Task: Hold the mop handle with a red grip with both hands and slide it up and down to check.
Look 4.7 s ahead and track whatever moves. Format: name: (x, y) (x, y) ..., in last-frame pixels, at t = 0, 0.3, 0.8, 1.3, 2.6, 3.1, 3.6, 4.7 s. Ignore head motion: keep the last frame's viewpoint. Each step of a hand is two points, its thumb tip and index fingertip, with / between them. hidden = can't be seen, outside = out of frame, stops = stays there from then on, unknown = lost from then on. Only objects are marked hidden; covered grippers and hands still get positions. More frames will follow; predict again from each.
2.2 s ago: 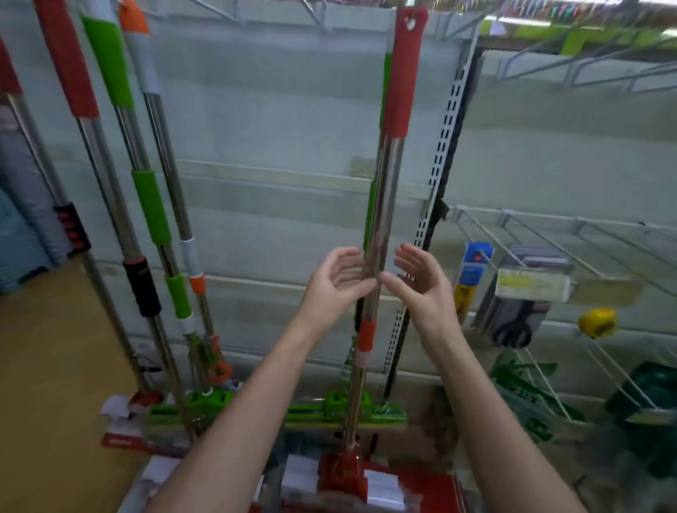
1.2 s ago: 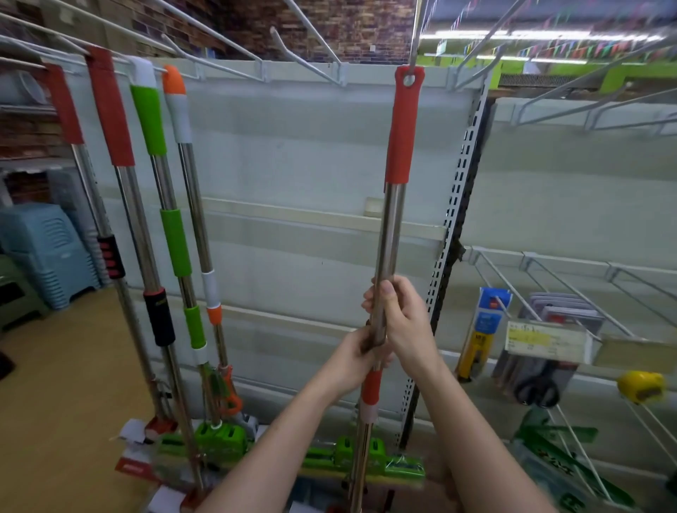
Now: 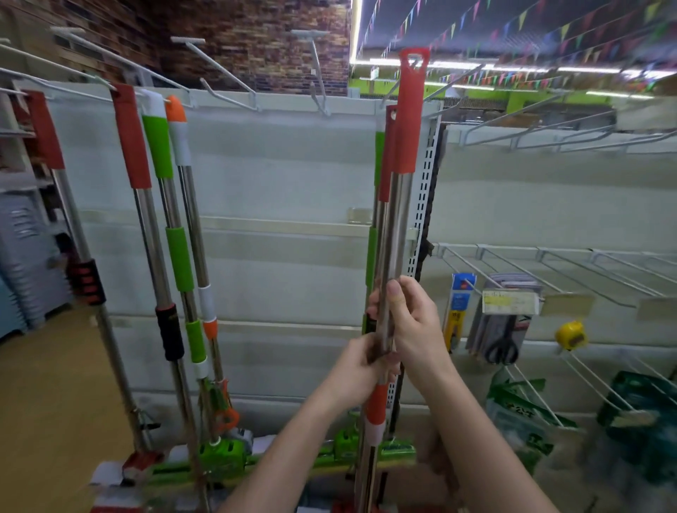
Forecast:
mop with bright red grip and red-white collar: (383, 333) (350, 352) (259, 376) (148, 396) outside outside outside outside
left hand: (396, 351)/(402, 352) (363, 373)/(368, 371) (279, 400)/(290, 381) (168, 421)/(186, 394) outside outside outside outside/(26, 274)
right hand: (388, 282)/(375, 288) (349, 298)/(338, 301) (250, 328)/(240, 329) (123, 340)/(116, 345) outside outside outside outside

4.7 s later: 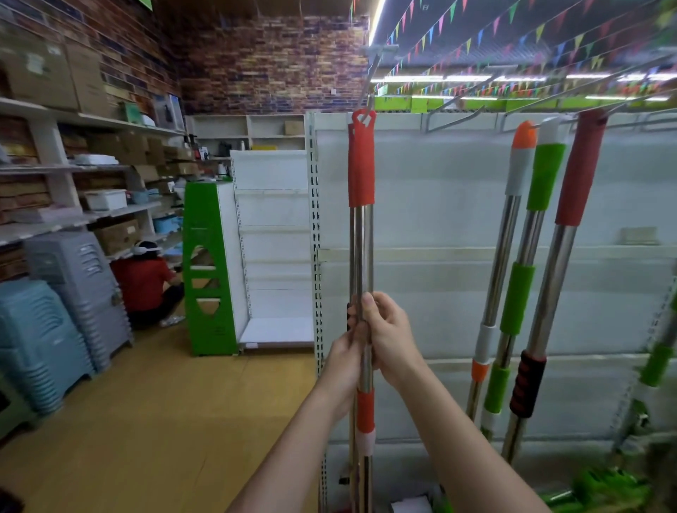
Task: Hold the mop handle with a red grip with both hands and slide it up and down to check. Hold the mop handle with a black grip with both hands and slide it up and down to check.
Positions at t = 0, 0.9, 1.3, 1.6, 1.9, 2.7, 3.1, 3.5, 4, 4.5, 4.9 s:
mop with bright red grip and red-white collar: (366, 360) (358, 332) (353, 335) (367, 329) stops
left hand: (369, 325)/(384, 332) (359, 299)/(372, 309) (355, 301)/(366, 318) (360, 323)/(354, 316) (448, 331)/(445, 322) outside outside outside outside outside outside
right hand: (363, 296)/(353, 303) (357, 279)/(349, 284) (358, 301)/(359, 294) (386, 319)/(388, 308) (475, 342)/(470, 326) outside outside outside outside outside outside

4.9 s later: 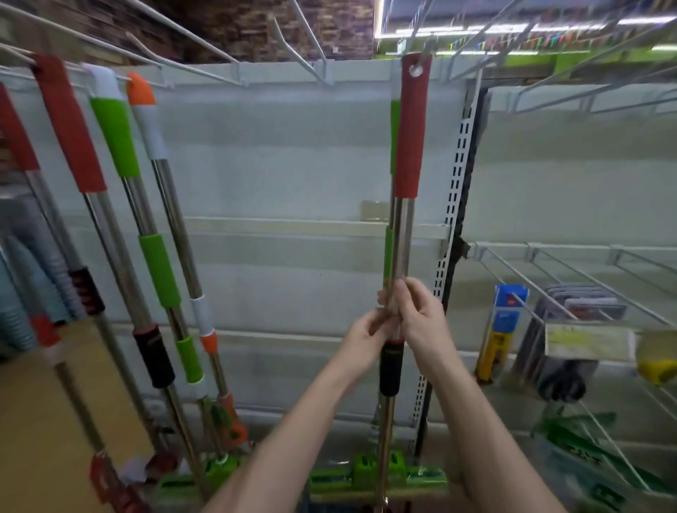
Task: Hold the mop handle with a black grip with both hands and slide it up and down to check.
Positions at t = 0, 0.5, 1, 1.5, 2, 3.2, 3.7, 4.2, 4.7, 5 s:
red mop with smooth black grip: (396, 317) (401, 325) (401, 341) (402, 380) (350, 473) outside outside outside outside outside
left hand: (396, 315)/(406, 313) (399, 319)/(411, 316) (402, 334)/(416, 330) (403, 371)/(419, 359) (355, 453)/(377, 439) outside outside outside outside outside
right hand: (398, 283)/(385, 286) (401, 284)/(390, 288) (403, 297)/(390, 301) (398, 331)/(385, 336) (333, 419)/(316, 400) outside outside outside outside outside

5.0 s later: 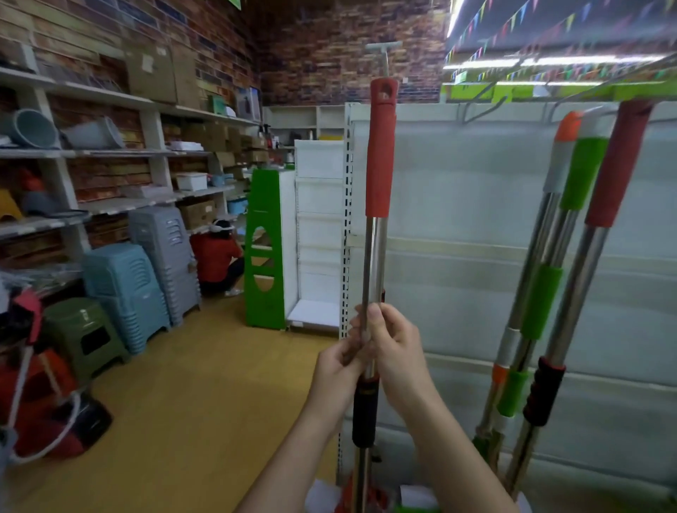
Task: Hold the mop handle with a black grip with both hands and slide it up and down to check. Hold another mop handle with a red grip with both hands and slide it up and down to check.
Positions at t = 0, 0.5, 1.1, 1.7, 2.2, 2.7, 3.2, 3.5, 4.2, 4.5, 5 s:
red mop with smooth black grip: (369, 354) (365, 342) (375, 327) (377, 304) stops
left hand: (376, 341)/(380, 334) (368, 330)/(379, 332) (379, 314)/(388, 313) (378, 294)/(388, 294) (365, 288)/(361, 281) (444, 308)/(443, 294) (555, 353)/(543, 331) (598, 349)/(575, 329) (601, 329)/(575, 311) (587, 325)/(561, 306) (562, 322)/(550, 305)
right hand: (370, 305)/(356, 316) (365, 299)/(352, 307) (376, 287)/(364, 293) (377, 271)/(369, 277) (375, 276)/(381, 268) (490, 315)/(486, 302) (646, 375)/(632, 348) outside/(655, 339) (663, 352)/(647, 324) (656, 341)/(639, 314) (599, 310)/(596, 290)

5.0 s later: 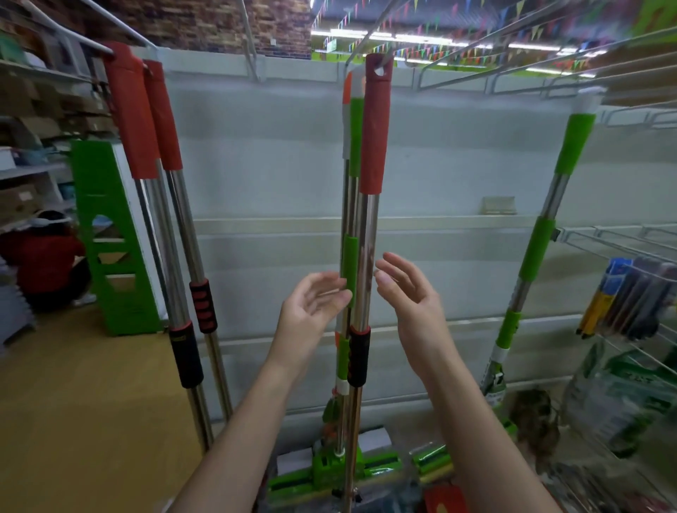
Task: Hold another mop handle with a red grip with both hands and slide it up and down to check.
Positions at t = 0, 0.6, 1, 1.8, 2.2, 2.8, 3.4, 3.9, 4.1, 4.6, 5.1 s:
red mop with ribbed black grip: (362, 312) (364, 307) (377, 309) (407, 323) (418, 339) (492, 386) (585, 451) (513, 466) (467, 476) (244, 480) (115, 431)
left hand: (349, 294)/(342, 278) (362, 293)/(374, 285) (376, 290)/(386, 280) (409, 300)/(420, 286) (423, 313)/(437, 301) (500, 362)/(515, 353) (590, 414)/(607, 404) (519, 442)/(503, 407) (467, 447)/(453, 409) (249, 439)/(263, 419) (119, 393)/(131, 372)
right hand: (376, 278)/(379, 257) (360, 247)/(353, 250) (375, 242)/(359, 243) (405, 241)/(383, 248) (422, 251)/(396, 243) (518, 292)/(487, 276) (621, 348)/(564, 325) (570, 364)/(496, 343) (519, 371)/(449, 352) (211, 376)/(189, 371) (74, 319)/(59, 315)

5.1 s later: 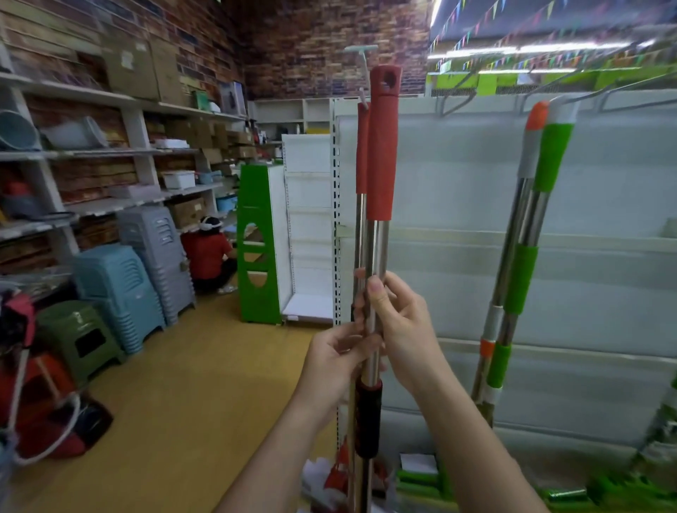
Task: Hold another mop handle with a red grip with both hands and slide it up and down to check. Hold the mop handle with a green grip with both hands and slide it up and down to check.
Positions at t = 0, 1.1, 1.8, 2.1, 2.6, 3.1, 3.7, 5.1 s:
red mop with ribbed black grip: (371, 360) (357, 312) (360, 299) stops
left hand: (376, 334)/(384, 322) (359, 294)/(368, 283) (364, 275)/(371, 269) (364, 276)/(371, 270) (363, 278)/(355, 270) (435, 294)/(422, 273) (445, 294)/(434, 273) (518, 288)/(514, 291)
right hand: (369, 278)/(354, 275) (351, 245)/(341, 248) (358, 237)/(348, 241) (358, 235)/(349, 239) (380, 254)/(384, 248) (529, 325)/(533, 306) (540, 340)/(557, 312) (519, 262)/(509, 259)

